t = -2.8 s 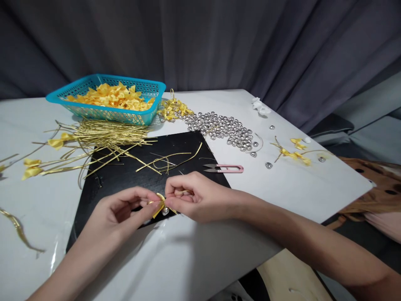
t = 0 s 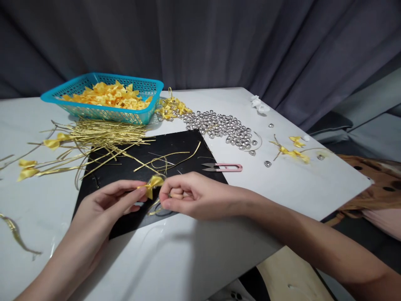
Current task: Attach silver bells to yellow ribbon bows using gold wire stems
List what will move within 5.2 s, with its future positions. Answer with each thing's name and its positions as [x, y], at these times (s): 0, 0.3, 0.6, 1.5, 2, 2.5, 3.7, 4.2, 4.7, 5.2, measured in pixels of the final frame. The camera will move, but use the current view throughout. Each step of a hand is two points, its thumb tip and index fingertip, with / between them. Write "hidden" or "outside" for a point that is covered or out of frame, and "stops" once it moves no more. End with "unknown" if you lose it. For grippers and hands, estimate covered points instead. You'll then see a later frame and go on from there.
yellow ribbon bow with silver bell: [154, 185] [146, 181] [155, 176] [182, 160] [178, 175] [146, 167] [159, 186] [159, 184] [169, 189] [174, 190]
thin gold wire: [155, 208] [166, 171] [166, 170] [177, 170] [209, 168] [201, 164] [200, 153] [201, 169] [167, 165] [168, 166]
left hand: [147, 191]/[142, 186] [143, 187]/[136, 188] [147, 189]/[143, 191] [173, 167]/[176, 168] [185, 177]/[183, 173] [147, 162]/[138, 165] [163, 187]/[161, 183] [155, 177]/[157, 173] [166, 188]/[157, 185] [171, 190]/[169, 192]
right hand: [161, 205]/[166, 206] [173, 163]/[177, 169] [167, 169]/[176, 170] [190, 166]/[196, 171] [217, 159]/[226, 162] [225, 160]/[233, 165] [237, 111]/[237, 114] [226, 121]/[225, 125] [177, 163]/[175, 165] [171, 163]/[173, 167]

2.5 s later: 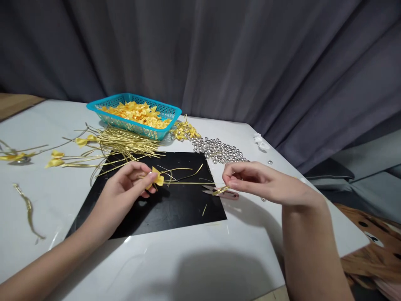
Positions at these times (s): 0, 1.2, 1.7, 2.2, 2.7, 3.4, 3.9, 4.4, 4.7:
yellow ribbon bow with silver bell: [157, 177] [162, 197] [164, 195] [172, 201] [176, 203] [176, 213] [164, 199] [182, 230] [174, 213]
thin gold wire: [204, 185] [204, 175] [201, 189] [174, 179] [174, 181] [174, 179] [175, 187] [193, 205] [194, 181]
left hand: [160, 173]/[150, 174] [166, 199]/[164, 194] [164, 188]/[163, 184] [171, 199]/[162, 195] [174, 202]/[171, 204] [184, 214]/[177, 215] [170, 197]/[164, 203] [185, 223]/[177, 215] [177, 206]/[170, 207]
right hand: [224, 185]/[230, 191] [239, 149]/[239, 151] [229, 152]/[228, 155] [183, 180]/[180, 181] [178, 178]/[178, 182] [179, 176]/[178, 181] [181, 179]/[179, 184] [190, 167]/[190, 172] [213, 153]/[213, 157]

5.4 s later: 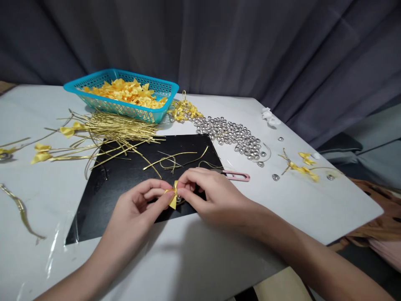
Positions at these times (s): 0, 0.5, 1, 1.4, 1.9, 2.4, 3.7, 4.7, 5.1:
yellow ribbon bow with silver bell: [175, 196] [175, 200] [175, 200] [174, 200] [175, 204] [176, 204] [177, 209] [176, 205] [175, 205]
thin gold wire: [204, 164] [187, 209] [182, 207] hidden hidden hidden hidden hidden hidden
left hand: [179, 191]/[173, 193] [179, 194]/[174, 194] [178, 195]/[174, 195] [181, 198]/[175, 195] [181, 199]/[176, 198] [184, 200]/[178, 198] [182, 206]/[178, 205] [180, 205]/[175, 202] [179, 201]/[174, 198]
right hand: [179, 189]/[179, 195] [177, 190]/[179, 195] [180, 190]/[180, 195] [180, 190]/[179, 195] [182, 195]/[180, 200] [183, 195]/[180, 203] [186, 204]/[184, 211] [185, 201]/[180, 205] [184, 198]/[177, 204]

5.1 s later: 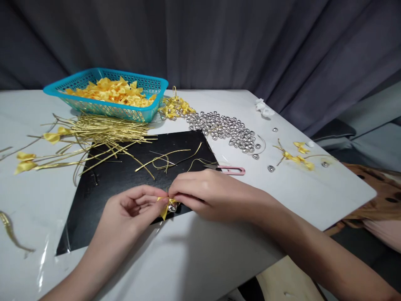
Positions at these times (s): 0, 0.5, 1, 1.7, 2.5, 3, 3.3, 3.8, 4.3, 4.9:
yellow ribbon bow with silver bell: [169, 206] [170, 207] [173, 206] [174, 207] [169, 195] [161, 192] [174, 205] [158, 187] [156, 188] [117, 152]
thin gold wire: hidden hidden hidden hidden [173, 209] [175, 188] [175, 190] [169, 190] [174, 176] [180, 159]
left hand: [172, 201]/[168, 199] [174, 206]/[169, 203] [175, 208]/[169, 204] [176, 206]/[170, 200] [168, 195]/[166, 198] [161, 191]/[158, 200] [173, 204]/[169, 211] [159, 186]/[154, 195] [160, 186]/[152, 201] [116, 153]/[113, 158]
right hand: [177, 198]/[171, 204] [178, 201]/[176, 208] [177, 202]/[173, 201] [182, 208]/[183, 212] [164, 186]/[159, 192] [179, 190]/[184, 203] [178, 183]/[181, 196] [173, 190]/[183, 203] [185, 200]/[170, 203] [214, 166]/[205, 159]

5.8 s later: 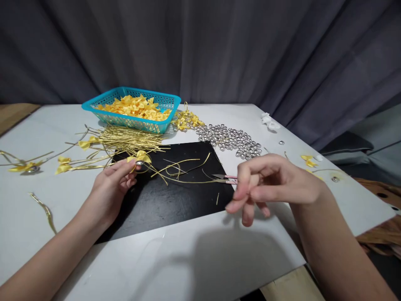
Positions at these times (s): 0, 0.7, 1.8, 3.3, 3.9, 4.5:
yellow ribbon bow with silver bell: [139, 160] [172, 187] [175, 190] [178, 193] stops
left hand: [142, 160]/[139, 163] [173, 185]/[169, 193] [175, 189]/[173, 199] stops
right hand: [242, 192]/[239, 197] [200, 184]/[191, 184] [189, 194]/[186, 196] [197, 188]/[188, 187] [194, 194]/[190, 200] [192, 196]/[188, 201]

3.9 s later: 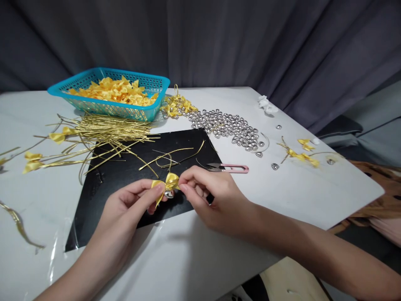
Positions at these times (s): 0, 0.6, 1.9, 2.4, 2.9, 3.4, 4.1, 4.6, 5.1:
right hand: [185, 186]/[182, 194] [183, 189]/[179, 195] [178, 190]/[172, 196] [182, 193]/[179, 201] [185, 190]/[176, 199] [187, 190]/[179, 201] [187, 192]/[179, 201] [187, 193]/[181, 205] [182, 192]/[180, 200]

